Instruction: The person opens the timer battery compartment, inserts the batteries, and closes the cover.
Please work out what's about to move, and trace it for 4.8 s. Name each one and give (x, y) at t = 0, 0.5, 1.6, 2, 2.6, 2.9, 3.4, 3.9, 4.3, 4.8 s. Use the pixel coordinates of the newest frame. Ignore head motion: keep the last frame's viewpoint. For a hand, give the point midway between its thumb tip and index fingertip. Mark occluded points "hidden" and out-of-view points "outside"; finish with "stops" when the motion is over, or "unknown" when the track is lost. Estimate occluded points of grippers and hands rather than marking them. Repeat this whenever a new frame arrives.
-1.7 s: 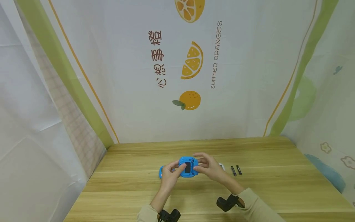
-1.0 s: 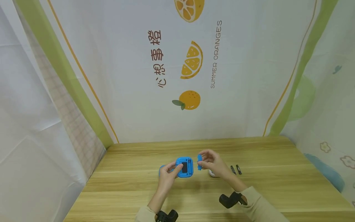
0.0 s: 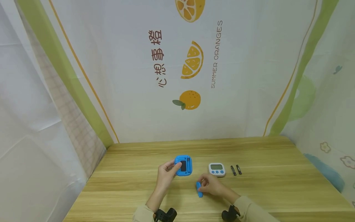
black battery: (239, 169) (239, 169) (239, 169) (238, 168) (241, 167) (237, 162) (212, 162) (196, 171) stops
left hand: (177, 162) (177, 163) (179, 164) (178, 164) (178, 165) (178, 165) (178, 165) (182, 166) stops
right hand: (195, 187) (196, 188) (234, 165) (236, 168) (237, 168) (233, 162) (208, 163) (192, 172) stops

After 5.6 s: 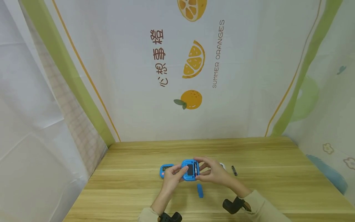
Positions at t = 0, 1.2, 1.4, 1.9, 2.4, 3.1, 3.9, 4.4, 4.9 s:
blue battery cover: (200, 191) (200, 191) (200, 191) (200, 191) (200, 191) (203, 188) (196, 170) stops
right hand: (192, 168) (192, 169) (195, 172) (197, 189) (196, 191) (199, 184) (193, 166) stops

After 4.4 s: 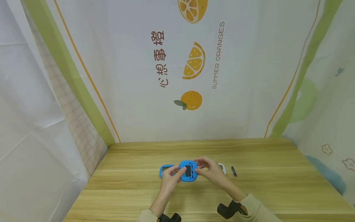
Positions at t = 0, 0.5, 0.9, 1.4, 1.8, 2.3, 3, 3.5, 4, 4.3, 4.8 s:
blue battery cover: (195, 170) (194, 171) (194, 172) (196, 173) (194, 170) (192, 162) hidden hidden hidden hidden hidden
left hand: (182, 167) (182, 168) (183, 169) (185, 170) (182, 169) (182, 168) (184, 170) (184, 170) (184, 174) (183, 172) (182, 172)
right hand: (191, 166) (191, 168) (192, 169) (192, 171) (190, 170) (192, 170) (192, 170) (193, 169) (192, 173) stops

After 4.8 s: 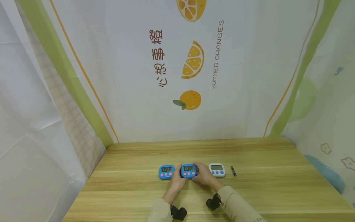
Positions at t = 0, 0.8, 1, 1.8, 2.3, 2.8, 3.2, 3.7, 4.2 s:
white digital timer: (217, 170) (217, 170) (217, 170) (217, 169) (217, 171) (218, 170) (213, 162) (204, 160) (200, 162)
left hand: (181, 173) (181, 172) (182, 169) (210, 172) (209, 174) (210, 172) (206, 163) (194, 160) (192, 159)
right hand: (190, 172) (191, 172) (195, 169) (216, 169) (217, 172) (217, 171) (214, 162) (205, 158) (202, 160)

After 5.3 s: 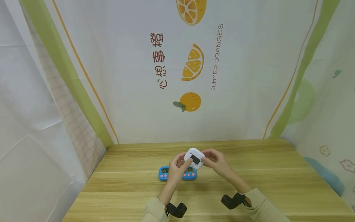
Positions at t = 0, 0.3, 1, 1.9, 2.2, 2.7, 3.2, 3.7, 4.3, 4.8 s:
white digital timer: (195, 158) (193, 156) (191, 158) (193, 161) (193, 162) (194, 165) (192, 165) stops
white battery cover: (198, 154) (197, 152) (197, 157) (199, 161) (199, 163) (200, 165) (201, 165) (203, 163) (210, 182) (210, 188)
left hand: (187, 157) (188, 157) (184, 155) (187, 157) (187, 158) (188, 161) (186, 162) (186, 165) (184, 163) (183, 163)
right hand: (199, 157) (198, 156) (195, 157) (195, 158) (195, 159) (196, 162) (197, 162) (200, 161) (206, 179) (205, 186)

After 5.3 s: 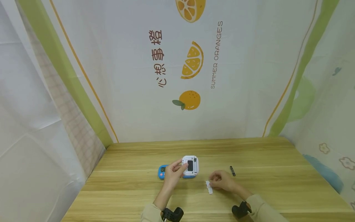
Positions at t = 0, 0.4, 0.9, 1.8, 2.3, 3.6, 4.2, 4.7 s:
black battery: (232, 171) (232, 170) (232, 170) (234, 168) (220, 161) (198, 167) stops
right hand: (208, 182) (223, 167) (230, 170) (230, 170) (216, 162) (194, 170) stops

